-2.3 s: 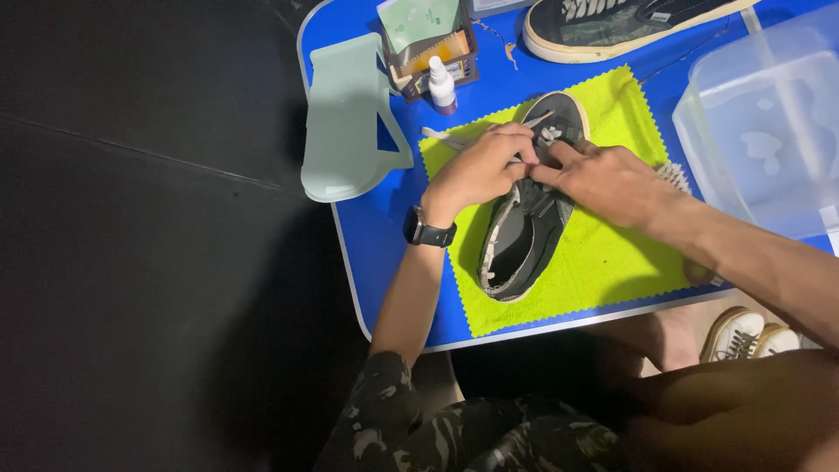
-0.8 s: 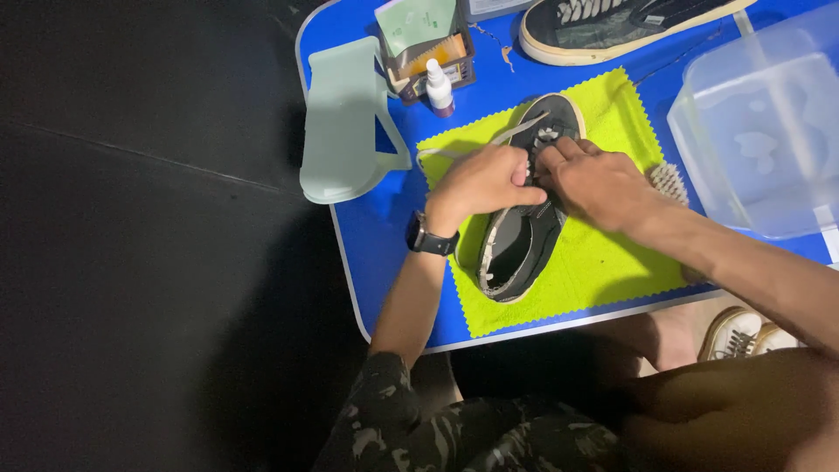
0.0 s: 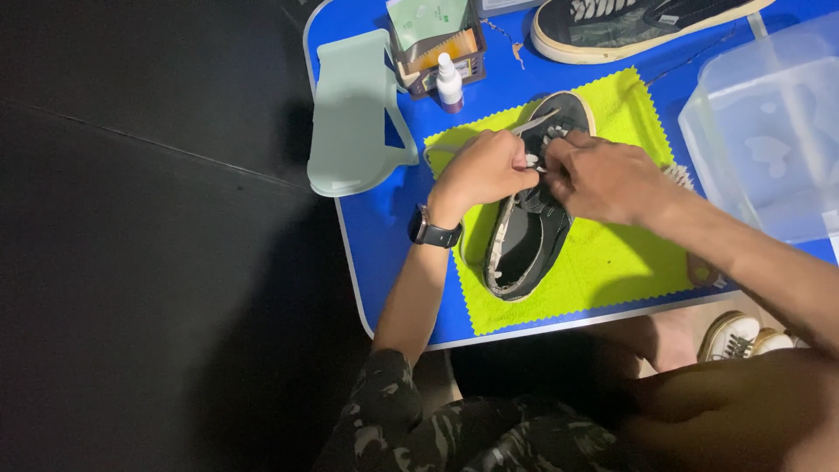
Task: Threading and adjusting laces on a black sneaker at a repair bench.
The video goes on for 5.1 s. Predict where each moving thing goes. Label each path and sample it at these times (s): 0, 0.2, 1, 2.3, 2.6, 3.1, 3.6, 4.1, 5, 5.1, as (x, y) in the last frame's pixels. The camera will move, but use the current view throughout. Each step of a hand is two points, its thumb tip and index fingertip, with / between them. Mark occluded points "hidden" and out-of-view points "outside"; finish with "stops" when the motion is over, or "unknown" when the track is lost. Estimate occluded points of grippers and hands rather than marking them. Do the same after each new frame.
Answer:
left hand: (535, 174)/(516, 178) (532, 165)/(511, 177) (521, 161)/(517, 175) (523, 158)/(525, 165) (518, 160)/(521, 163) (520, 159)/(525, 161) (516, 162)/(498, 182) (543, 147)/(543, 148) (546, 155)/(544, 158) (545, 154)/(541, 155)
right hand: (555, 183)/(552, 174) (549, 170)/(550, 169) (552, 167)/(545, 163) (552, 158)/(557, 160) (603, 158)/(597, 150) (556, 161)/(550, 154) (648, 226)/(666, 227) (578, 197)/(590, 207) (581, 212)/(546, 195) (580, 215)/(544, 194)

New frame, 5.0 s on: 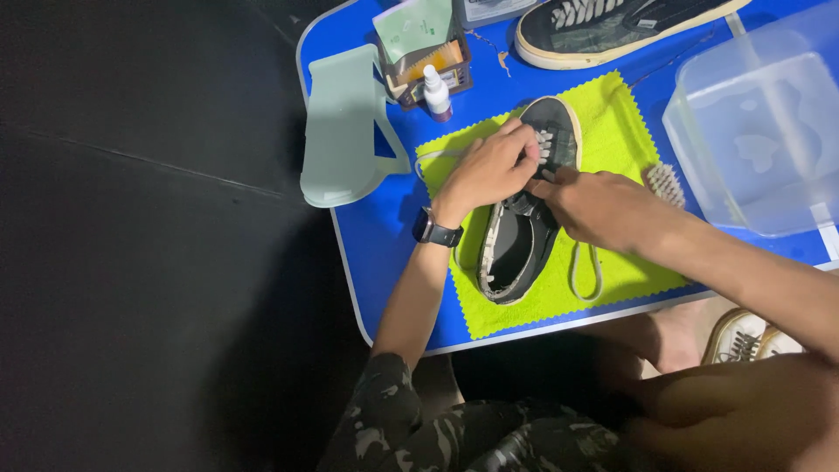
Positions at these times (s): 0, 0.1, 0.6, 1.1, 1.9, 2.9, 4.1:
left hand: (534, 158)/(532, 160) (533, 157)/(530, 158) (534, 163)/(540, 156) (528, 151)/(531, 157) (544, 157)/(542, 154) (521, 131)/(513, 144) (549, 165)/(530, 156)
right hand: (569, 213)/(535, 197) (568, 215)/(533, 196) (559, 213)/(540, 206) (566, 212)/(543, 198) (564, 195)/(533, 195) (569, 205)/(539, 202) (569, 201)/(538, 198)

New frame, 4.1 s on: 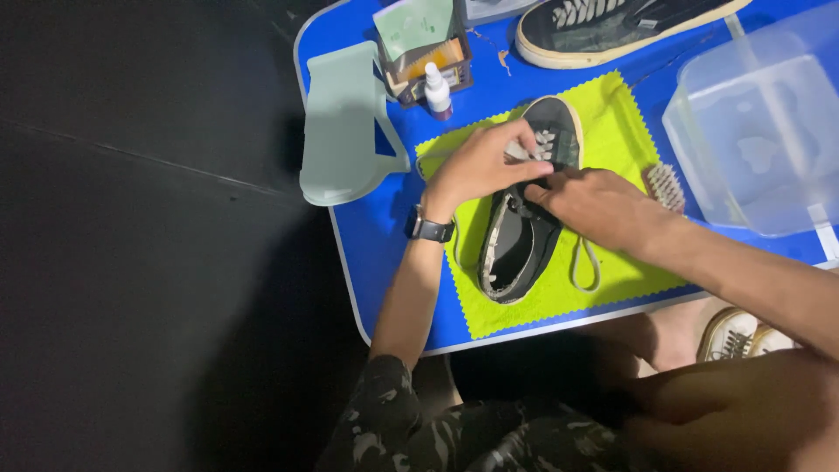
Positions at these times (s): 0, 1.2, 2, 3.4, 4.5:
left hand: (551, 165)/(531, 155) (547, 134)/(530, 131) (540, 142)/(526, 135) (528, 140)/(547, 115) (500, 120)/(499, 119)

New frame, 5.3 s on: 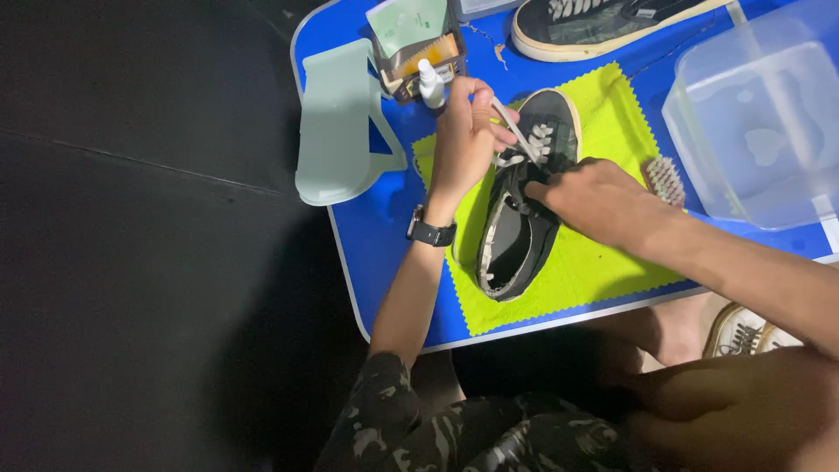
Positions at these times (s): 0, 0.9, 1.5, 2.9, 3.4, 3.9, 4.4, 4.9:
left hand: (484, 90)/(494, 99) (527, 148)/(517, 155) (534, 157)/(500, 169) (534, 154)/(502, 169) (504, 109)/(502, 149) (504, 191)/(486, 185) (501, 163)/(478, 154) (543, 192)/(510, 173)
right hand: (568, 196)/(545, 196) (558, 198)/(555, 202) (555, 199)/(554, 202) (554, 198)/(553, 202) (559, 200)/(546, 196) (546, 175)/(550, 189) (553, 177)/(555, 191) (553, 176)/(548, 180)

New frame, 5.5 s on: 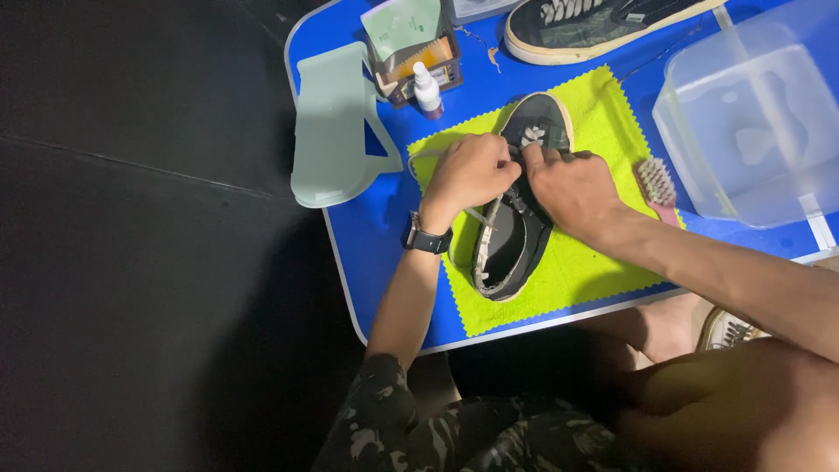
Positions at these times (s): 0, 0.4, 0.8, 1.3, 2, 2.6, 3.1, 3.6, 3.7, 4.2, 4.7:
left hand: (513, 164)/(505, 176) (504, 161)/(501, 164) (505, 160)/(505, 159) (506, 157)/(501, 164) (516, 159)/(501, 168) (512, 153)/(498, 166) (511, 155)/(490, 167) (507, 154)/(489, 167) stops
right hand: (552, 172)/(542, 167) (537, 166)/(547, 156) (545, 170)/(540, 170) (541, 163)/(556, 150) (557, 175)/(542, 161) (534, 156)/(529, 149) (587, 148)/(574, 105) (569, 165)/(560, 144) (598, 167)/(592, 143) (556, 163)/(548, 153) (527, 161)/(528, 155)

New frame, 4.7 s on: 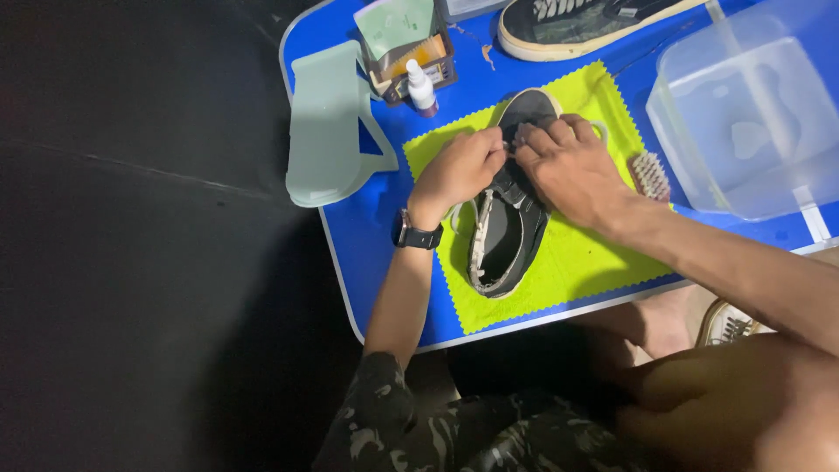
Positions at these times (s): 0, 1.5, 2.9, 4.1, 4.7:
left hand: (503, 145)/(491, 161) (508, 148)/(494, 155) (502, 143)/(505, 151) (514, 153)/(528, 142) (521, 157)/(528, 152)
right hand: (523, 158)/(525, 151) (569, 113)/(602, 131) (537, 166)/(527, 157) (549, 177)/(553, 179) (517, 198)/(541, 196)

